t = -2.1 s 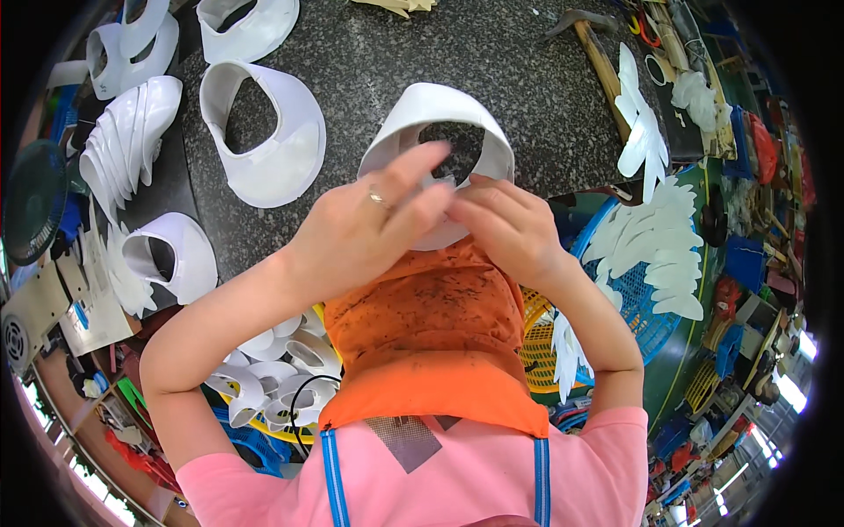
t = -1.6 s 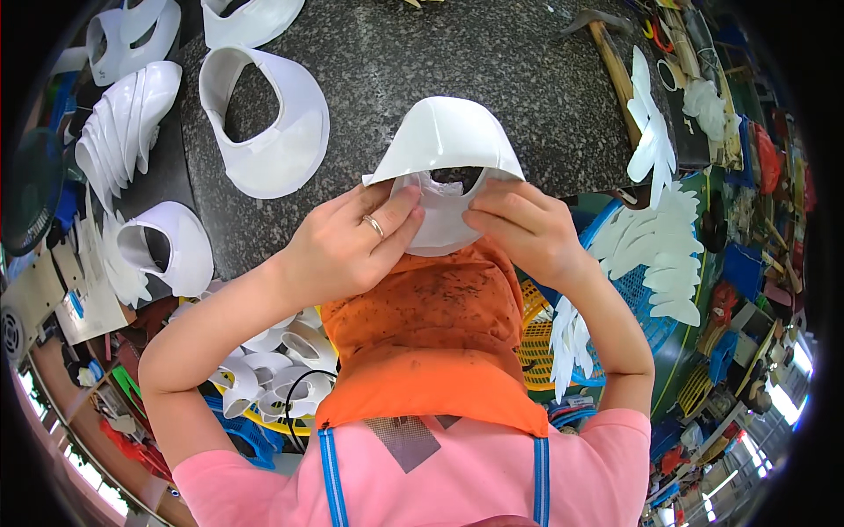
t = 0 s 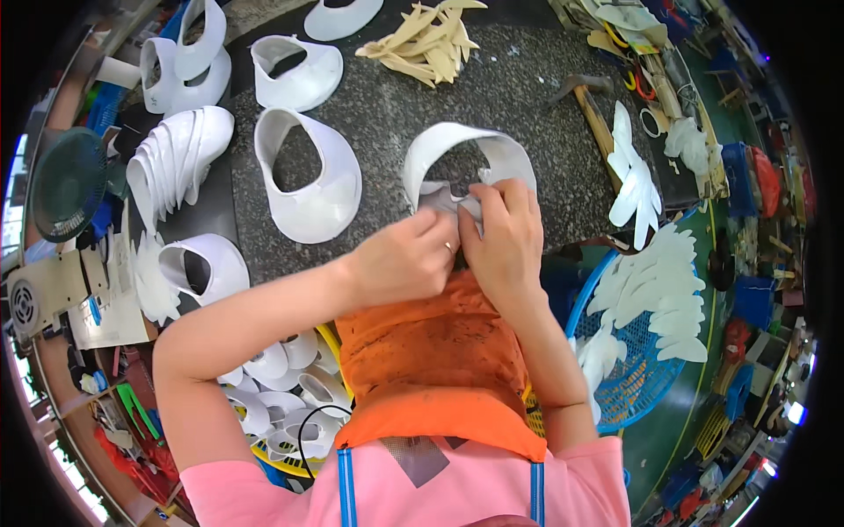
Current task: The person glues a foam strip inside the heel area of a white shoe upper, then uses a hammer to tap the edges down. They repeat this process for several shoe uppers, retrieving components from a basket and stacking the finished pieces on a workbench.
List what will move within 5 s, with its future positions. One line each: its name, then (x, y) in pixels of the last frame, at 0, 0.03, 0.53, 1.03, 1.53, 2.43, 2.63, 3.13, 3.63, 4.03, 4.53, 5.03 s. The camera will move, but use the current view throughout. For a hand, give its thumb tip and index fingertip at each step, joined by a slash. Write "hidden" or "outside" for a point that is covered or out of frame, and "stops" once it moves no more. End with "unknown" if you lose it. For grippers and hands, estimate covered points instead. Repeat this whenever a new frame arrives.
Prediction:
white shoe upper with a sparkly bow: (468, 171) (468, 169) (448, 176) (434, 189) (432, 195) (417, 201) (415, 193) (418, 217) (399, 181) (398, 180) (394, 192) (384, 200)
left hand: (417, 251)/(432, 233) (420, 250)/(433, 234) (394, 216)/(403, 190) (393, 245)/(407, 215) (388, 237)/(393, 216) (382, 243)/(386, 218) (378, 237)/(381, 213) (386, 255)/(387, 229) (375, 233)/(368, 227) (351, 221)/(352, 202) (349, 231)/(347, 227) (337, 267)/(349, 233)
right hand: (461, 220)/(465, 200) (462, 212)/(466, 194) (445, 217)/(442, 202) (446, 249)/(438, 224) (447, 254)/(441, 232) (430, 251)/(420, 227) (426, 245)/(419, 226) (466, 274)/(449, 250) (396, 229)/(394, 220) (385, 228)/(380, 222) (383, 247)/(382, 237) (386, 253)/(372, 226)

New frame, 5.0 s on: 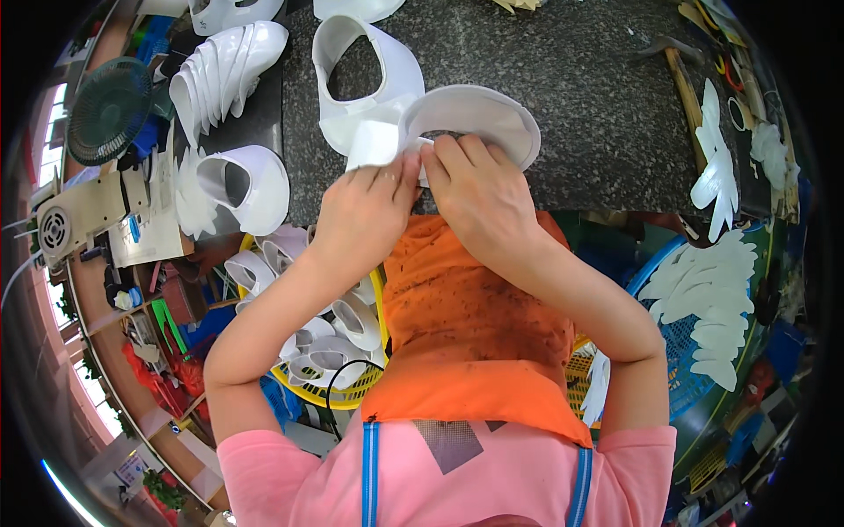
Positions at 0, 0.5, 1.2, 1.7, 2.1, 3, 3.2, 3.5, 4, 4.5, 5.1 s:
white shoe upper with a sparkly bow: (451, 128) (441, 137) (423, 136) (439, 132) (443, 134) (440, 127) (439, 128) (433, 146) (437, 141) (497, 102) (502, 147)
left hand: (389, 191)/(408, 157) (383, 194)/(406, 161) (353, 191)/(370, 169) (370, 183)/(381, 167) (372, 191)/(379, 183) (367, 195)/(374, 187) (365, 195)/(371, 189) (366, 197)/(374, 190) (367, 197)/(372, 191) (475, 193)/(496, 162) (442, 196)/(461, 165)
right hand: (445, 184)/(434, 152) (461, 200)/(459, 190) (408, 191)/(406, 182) (420, 188)/(409, 176) (410, 187)/(403, 172) (413, 187)/(402, 171) (407, 189)/(401, 176) (409, 193)/(394, 179) (408, 198)/(399, 187) (482, 188)/(478, 160) (519, 225)/(502, 197)

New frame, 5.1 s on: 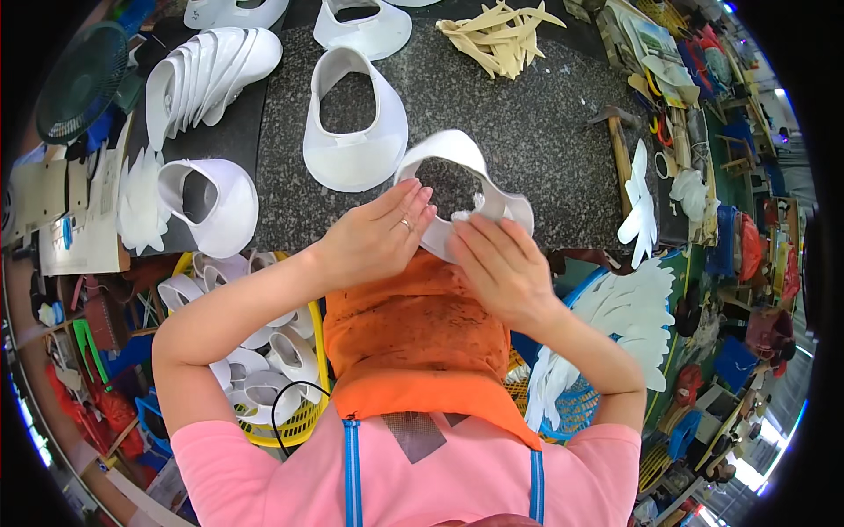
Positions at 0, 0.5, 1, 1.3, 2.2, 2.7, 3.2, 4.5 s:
white shoe upper with a sparkly bow: (464, 195) (488, 192) (476, 169) (482, 173) (475, 178) (473, 172) (499, 193) (472, 189)
left hand: (403, 235)/(423, 207) (456, 188)/(468, 165) (471, 247)/(480, 180) (479, 238)/(486, 197) (478, 223)/(482, 213) (473, 255)/(486, 218) (436, 177)/(418, 137) (413, 217)/(428, 186)
right hand: (474, 262)/(463, 238) (508, 277)/(508, 255) (520, 221)/(506, 194) (518, 223)/(505, 195) (511, 214)/(514, 208) (521, 227)/(511, 213) (555, 180)/(541, 196) (542, 156)/(520, 186)

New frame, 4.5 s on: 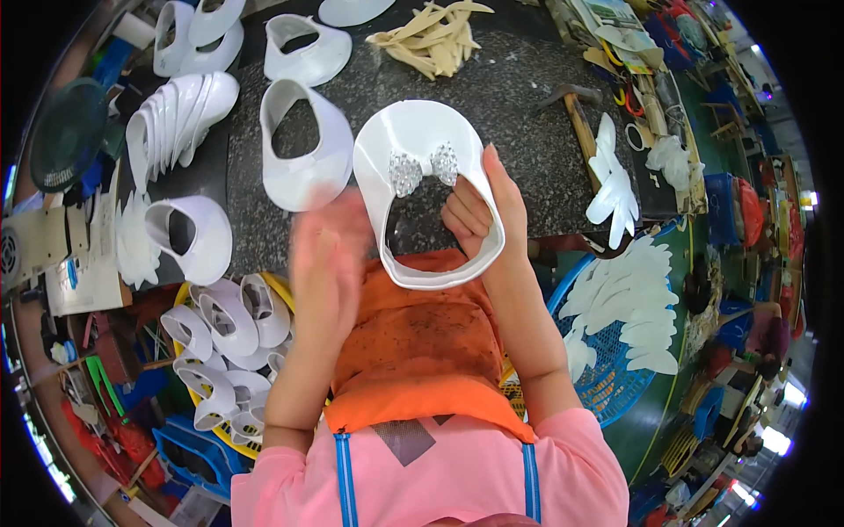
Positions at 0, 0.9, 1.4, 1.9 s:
white shoe upper with a sparkly bow: (427, 188) (332, 200) (145, 144) (175, 95)
left hand: (358, 221)/(375, 191) (371, 270)/(368, 217) (164, 107)/(164, 119) (176, 88)/(176, 93)
right hand: (496, 146)/(473, 178) (392, 274)/(399, 251) (358, 217)/(349, 214) (328, 194)/(317, 161)

